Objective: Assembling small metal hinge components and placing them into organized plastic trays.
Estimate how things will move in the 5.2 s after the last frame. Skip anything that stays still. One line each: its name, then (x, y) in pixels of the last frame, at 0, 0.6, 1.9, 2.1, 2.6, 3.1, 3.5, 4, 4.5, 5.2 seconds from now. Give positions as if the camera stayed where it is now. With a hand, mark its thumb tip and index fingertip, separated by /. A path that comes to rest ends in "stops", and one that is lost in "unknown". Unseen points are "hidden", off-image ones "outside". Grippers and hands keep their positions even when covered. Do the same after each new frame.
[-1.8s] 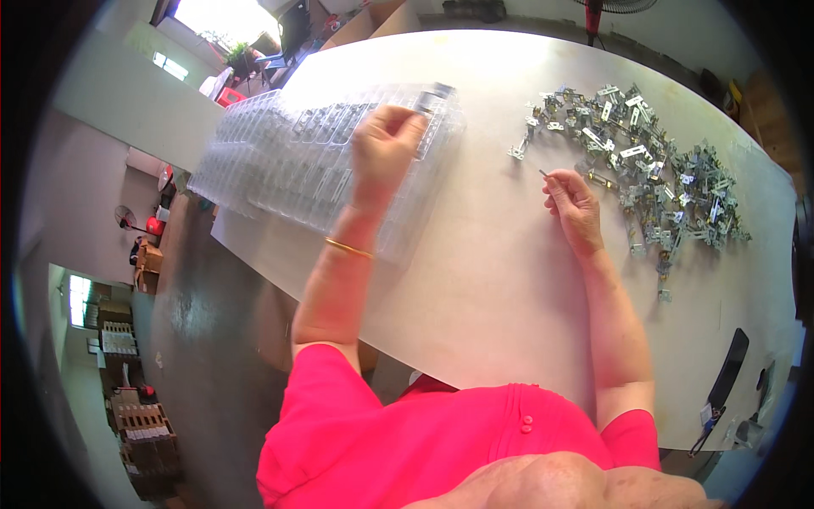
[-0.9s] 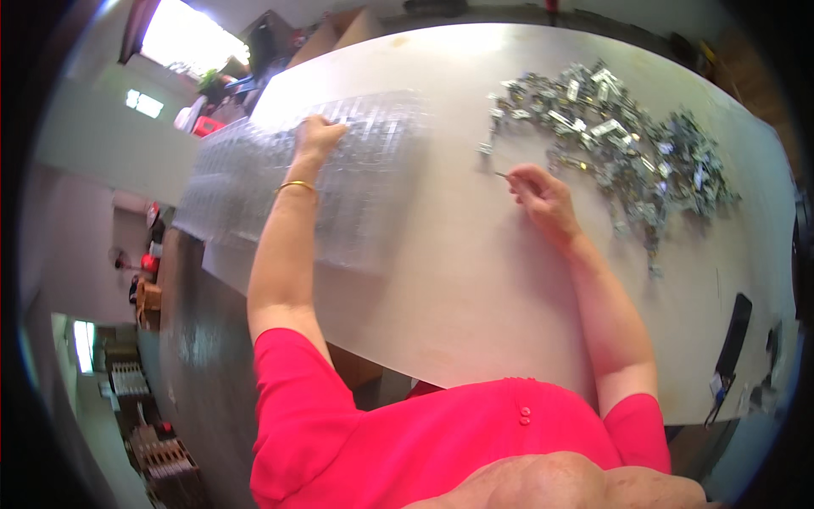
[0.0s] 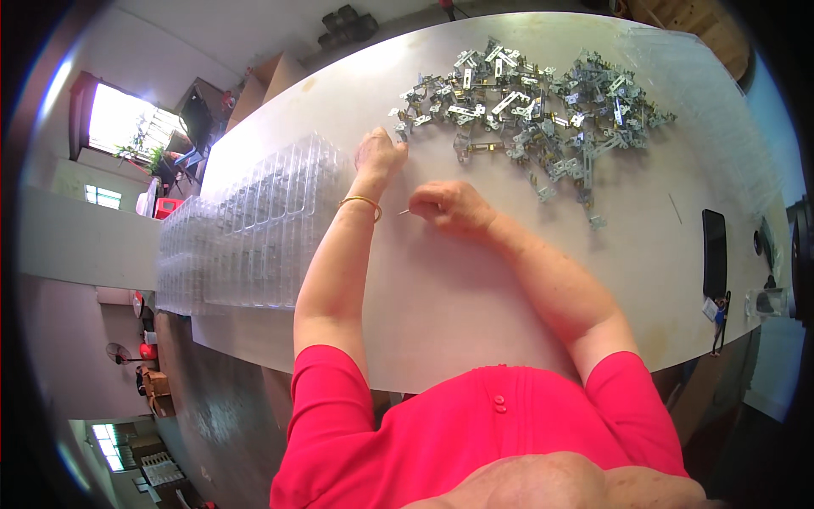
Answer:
thin metal pin tool: (406, 213) (430, 154) (426, 168) (426, 167) (431, 158) (427, 165) (430, 166) (434, 165) (432, 162) (444, 146)
small metal hinge: (402, 134) (416, 162) (406, 182) (413, 185) (429, 188) (404, 175) (412, 174) (424, 182) (419, 180) (424, 169)
left hand: (400, 144)/(385, 144) (414, 178)/(407, 184) (414, 187)/(405, 178) (419, 190)/(410, 177) (430, 193)/(425, 180) (411, 183)/(406, 175) (415, 186)/(407, 173) (424, 192)/(421, 177) (425, 191)/(422, 180) (407, 185)/(406, 159)
right hand: (419, 211)/(415, 208) (435, 159)/(433, 156) (434, 175)/(436, 171) (434, 176)/(435, 168) (438, 166)/(438, 163) (436, 173)/(438, 172) (439, 172)/(441, 169) (444, 168)/(437, 172) (438, 160)/(436, 164) (450, 150)/(444, 155)

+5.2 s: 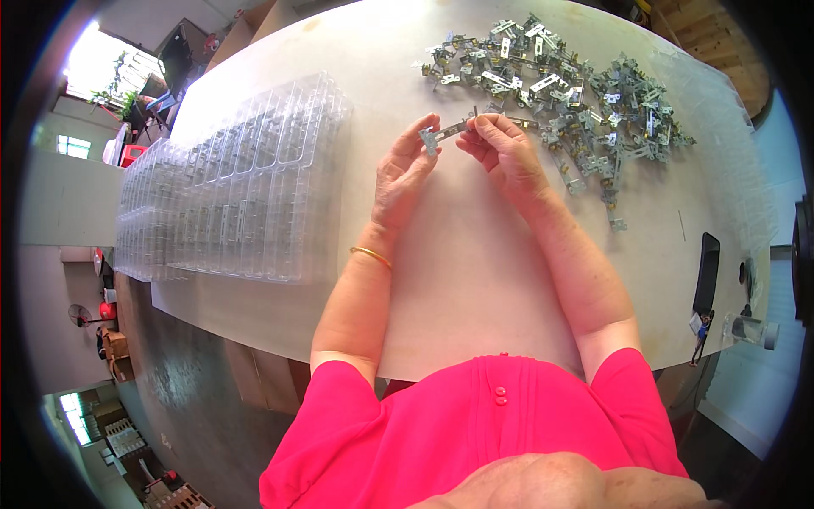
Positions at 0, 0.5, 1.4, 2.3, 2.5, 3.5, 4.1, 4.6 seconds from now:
thin metal pin tool: (476, 112) (442, 131) (435, 138) (443, 133) (444, 134) (448, 130) (458, 123) (445, 131)
small metal hinge: (449, 132) (416, 135) (429, 147) (427, 140) (427, 141) (446, 149) (451, 146) (436, 128)
left hand: (429, 147)/(430, 118) (408, 136)/(424, 145) (434, 148)/(433, 157) (415, 139)/(428, 152) (419, 139)/(430, 154) (450, 158)/(441, 160) (438, 158)/(446, 156) (439, 147)/(428, 138)
right hand: (482, 118)/(474, 122) (451, 135)/(449, 139) (448, 145)/(445, 140) (451, 140)/(449, 139) (453, 141)/(450, 138) (458, 133)/(451, 131) (461, 130)/(456, 126) (458, 142)/(453, 133)

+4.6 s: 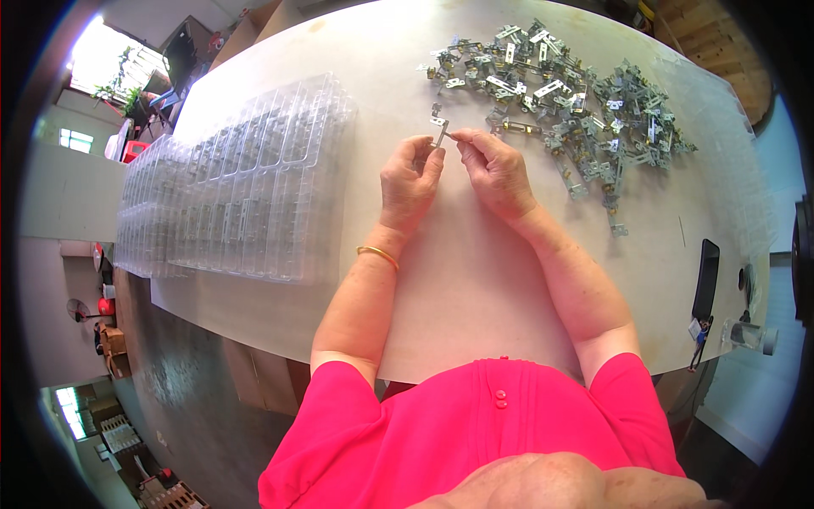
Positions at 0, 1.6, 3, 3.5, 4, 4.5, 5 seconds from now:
thin metal pin tool: (449, 135) (468, 158) (472, 153) (474, 155) (453, 205) (464, 183) (476, 161)
small metal hinge: (440, 132) (438, 143) (249, 200) hidden hidden hidden hidden
metal hinge with brass barrel: (518, 126) (518, 126) (518, 126) (518, 126) (518, 126) (517, 125) (497, 111)
left hand: (442, 151)/(431, 142) (435, 152)/(432, 150) (257, 207)/(250, 208) (265, 210)/(258, 207) (462, 139)/(463, 134) (513, 136)/(509, 124) (501, 126)/(488, 118)
right hand: (462, 146)/(456, 138) (478, 166)/(472, 165) (481, 161)/(475, 161) (482, 163)/(476, 164) (462, 203)/(457, 199) (458, 207)/(453, 199) (465, 195)/(459, 194)

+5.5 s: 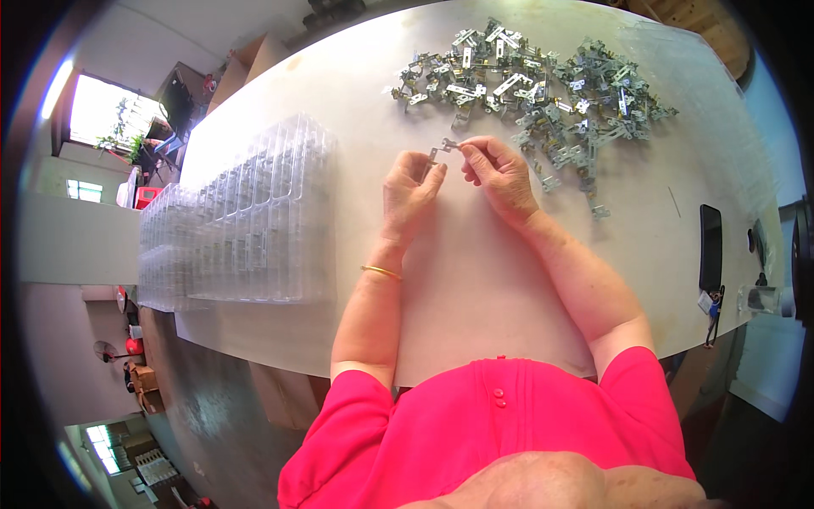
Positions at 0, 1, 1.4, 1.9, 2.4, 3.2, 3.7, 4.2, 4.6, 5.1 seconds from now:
thin metal pin tool: (455, 146) (455, 148) (464, 144) (461, 143) (462, 147) (488, 135) (465, 148) (491, 129) (469, 142) (454, 149)
metal hinge with brass barrel: (435, 153) (444, 164) (457, 168) (433, 150) (439, 152) (472, 172) (450, 161) (463, 146) (427, 151) (435, 153)
left hand: (443, 165)/(432, 163) (450, 172)/(439, 167) (458, 176)/(450, 170) (442, 163)/(433, 160) (443, 165)/(431, 158) (467, 182)/(463, 170) (456, 173)/(449, 169) (442, 164)/(443, 137) (425, 153)/(439, 146) (427, 154)/(440, 170)
right hand: (465, 152)/(460, 152) (468, 155)/(465, 148) (468, 153)/(469, 148) (468, 152)/(467, 151) (469, 156)/(468, 151) (488, 141)/(480, 146) (470, 160)/(468, 157) (497, 135)/(489, 136) (478, 146)/(469, 147) (463, 158)/(459, 157)

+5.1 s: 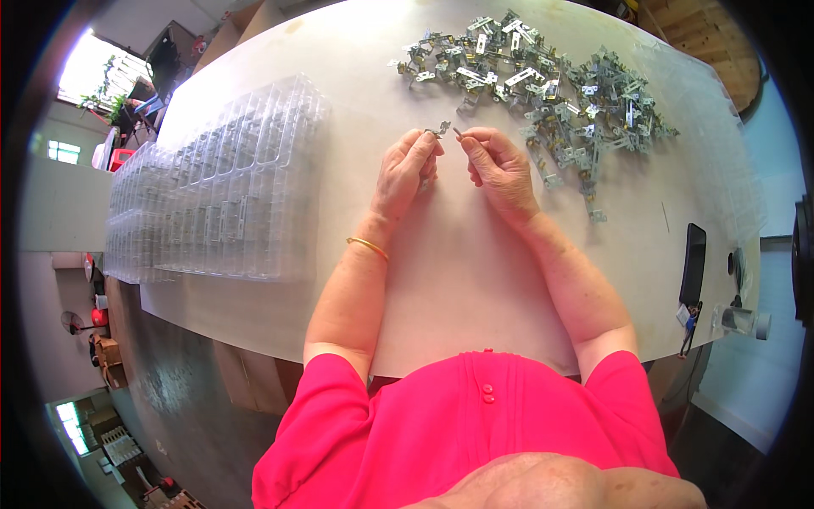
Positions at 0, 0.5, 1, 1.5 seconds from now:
thin metal pin tool: (458, 132) (458, 135) (463, 133) (485, 125)
metal hinge with brass barrel: (436, 134) (439, 137) (456, 144) (468, 147)
left hand: (427, 134)/(439, 152) (434, 139)/(440, 157) (451, 148)/(447, 157) (463, 151)/(458, 158)
right hand: (466, 143)/(461, 141) (465, 146)/(463, 143) (470, 147)/(466, 136) (482, 140)/(481, 131)

